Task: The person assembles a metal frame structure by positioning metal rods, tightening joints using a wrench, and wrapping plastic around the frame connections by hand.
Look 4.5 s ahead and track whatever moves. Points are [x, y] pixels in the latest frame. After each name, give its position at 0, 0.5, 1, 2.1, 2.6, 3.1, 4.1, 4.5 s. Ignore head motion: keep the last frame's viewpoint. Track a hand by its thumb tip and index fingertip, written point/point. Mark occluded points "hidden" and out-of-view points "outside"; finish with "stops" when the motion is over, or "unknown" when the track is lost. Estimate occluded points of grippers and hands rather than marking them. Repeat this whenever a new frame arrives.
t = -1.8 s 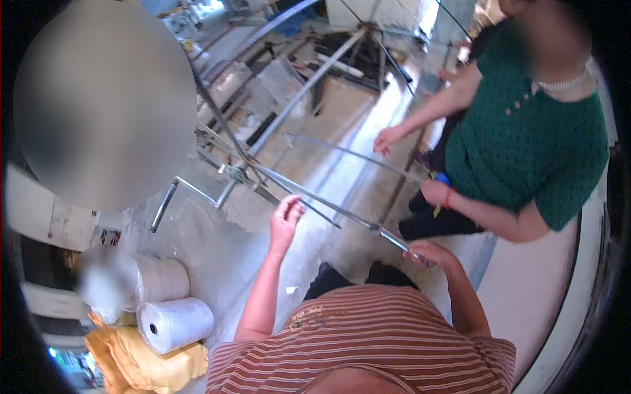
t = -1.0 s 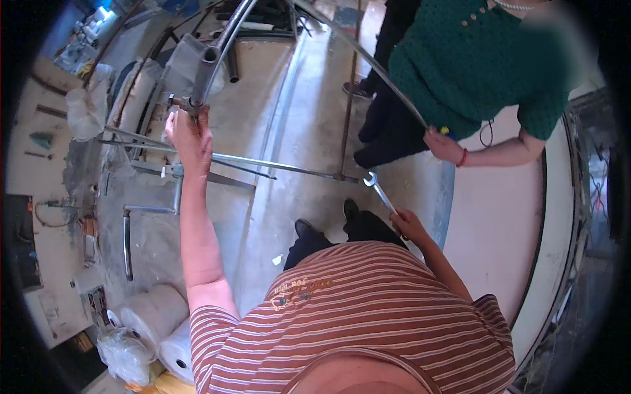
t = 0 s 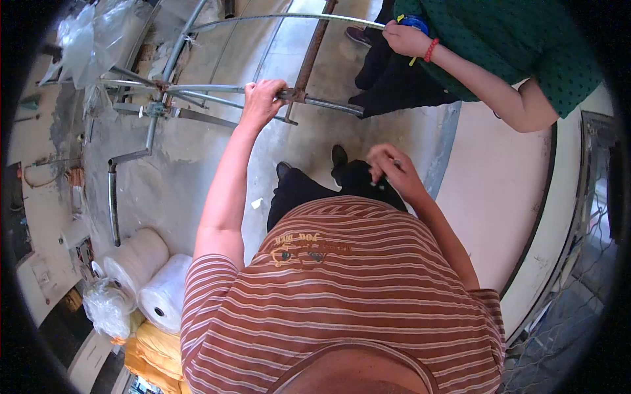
silver combination wrench: [383, 169] [330, 139] [294, 140] [283, 130] [278, 132] [338, 102] [273, 73] hidden
left hand: [285, 101]/[284, 90] [292, 109]/[293, 98] [290, 108]/[292, 97] [296, 102]/[295, 99] [288, 92]/[291, 97] [291, 94]/[292, 96] [300, 111]/[297, 96] [305, 115]/[302, 100]
right hand: [375, 162]/[373, 161] [314, 116]/[314, 126] [299, 102]/[289, 111] [267, 129]/[267, 140] [264, 132]/[270, 150] [352, 106]/[357, 111] [269, 82]/[267, 76] [296, 91]/[298, 86]

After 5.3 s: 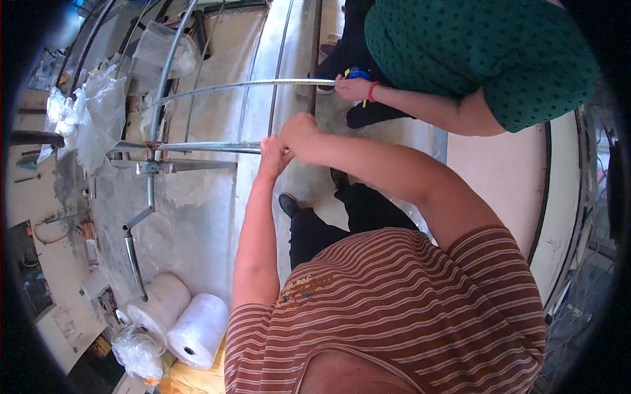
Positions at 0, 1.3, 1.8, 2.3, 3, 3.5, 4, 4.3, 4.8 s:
silver combination wrench: hidden [359, 171] [348, 163] [311, 150] [308, 149] [308, 149] [311, 126] [313, 124] [324, 146]
right hand: [291, 148]/[293, 141] [366, 195]/[363, 189] [352, 184]/[351, 182] [313, 154]/[301, 144] [311, 151]/[308, 146] [310, 150]/[308, 144] [305, 135]/[304, 126] [315, 131]/[309, 122] [321, 135]/[320, 136]

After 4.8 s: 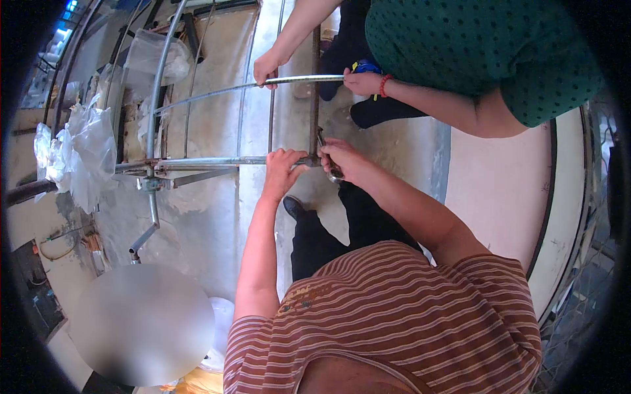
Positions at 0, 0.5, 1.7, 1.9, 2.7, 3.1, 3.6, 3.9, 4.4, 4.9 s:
silver combination wrench: [328, 158] [345, 160] [339, 157] [341, 157] [337, 130] [327, 199] [352, 148] hidden hidden hidden
right hand: [325, 147]/[324, 148] [343, 156]/[341, 153] [317, 162]/[323, 161] [315, 166]/[322, 162] [316, 162]/[324, 158] [312, 164]/[311, 169] [320, 158]/[325, 161] [315, 158]/[323, 156] [315, 160]/[323, 161] [315, 163]/[316, 170]

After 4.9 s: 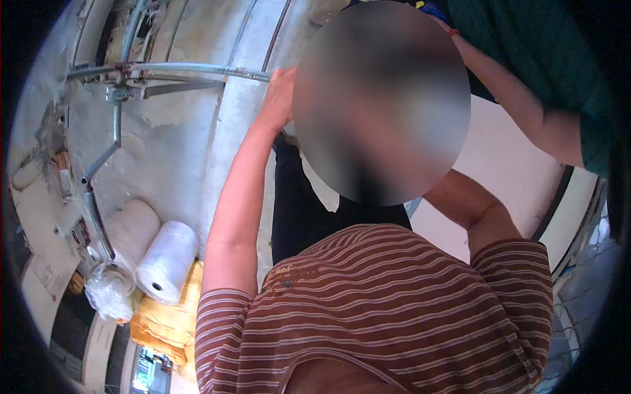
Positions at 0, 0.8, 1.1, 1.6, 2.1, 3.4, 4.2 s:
silver combination wrench: hidden [349, 136] [335, 143] [330, 143] [335, 140] [308, 182] [258, 139]
metal rod reel frame with crank: [195, 68] [215, 58] [218, 58] [191, 64] [100, 62] [154, 77] [160, 70]
right hand: [334, 98]/[331, 106] [352, 160]/[371, 183] [330, 166]/[341, 195] [316, 163]/[321, 190] [314, 158]/[329, 183] [268, 154]/[278, 165] [262, 94]/[245, 97]

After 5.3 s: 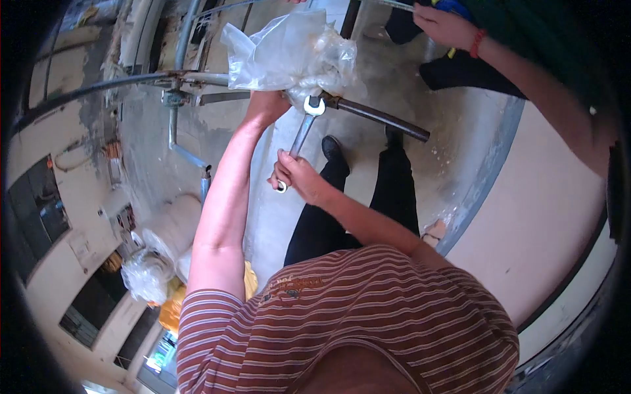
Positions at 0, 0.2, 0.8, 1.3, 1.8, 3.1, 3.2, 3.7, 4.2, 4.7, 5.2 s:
silver combination wrench: [298, 144] [296, 145] [361, 91] [351, 89] [407, 164] [265, 128] [253, 78] hidden hidden hidden hidden
metal rod reel frame with crank: [209, 78] [208, 79] [209, 86] [206, 86] [207, 84] [205, 88] [211, 85] [219, 81] [225, 79] [228, 79] [231, 78]
crumpled clear plastic wrap: [291, 57] [290, 55] [294, 55] [296, 57] [304, 59] [282, 60] [291, 43] [293, 56] [322, 62] [347, 69] [353, 71]
left hand: [296, 91]/[295, 73] [296, 88]/[292, 70] [299, 85]/[291, 67] [302, 104]/[297, 77] [315, 108]/[312, 72] [306, 106]/[303, 85] [311, 105]/[307, 83] [323, 107]/[316, 85] [342, 116]/[335, 94] [352, 117]/[342, 99] [358, 114]/[346, 97]
right hand: [277, 153]/[285, 174] [279, 155]/[289, 175] [388, 90]/[394, 84] [376, 86]/[375, 71] [425, 191]/[427, 171] [249, 142]/[243, 131] [273, 91]/[257, 80] [304, 64]/[303, 59] [323, 57]/[321, 53] [356, 72]/[357, 71] [369, 78]/[367, 74]

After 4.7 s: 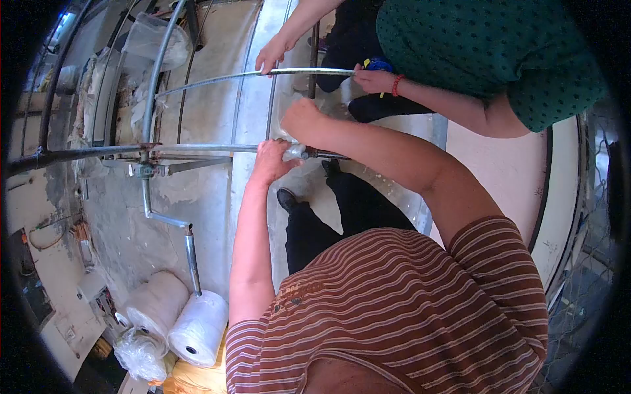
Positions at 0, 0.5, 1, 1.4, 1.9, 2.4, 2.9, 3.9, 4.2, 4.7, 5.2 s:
silver combination wrench: hidden hidden hidden [343, 129] [379, 167] [380, 158] [351, 144] [371, 145] [377, 167] [339, 160] [337, 154]
crumpled clear plastic wrap: [291, 126] [295, 128] [296, 124] [304, 120] stops
right hand: [297, 127]/[297, 126] [307, 130]/[306, 127] [318, 129]/[318, 128] [347, 138]/[338, 126] [395, 179]/[385, 177] [379, 169]/[375, 174] [340, 146]/[337, 149] [368, 168]/[366, 164] [365, 165]/[366, 166] [315, 161]/[314, 153] [316, 164]/[316, 154]

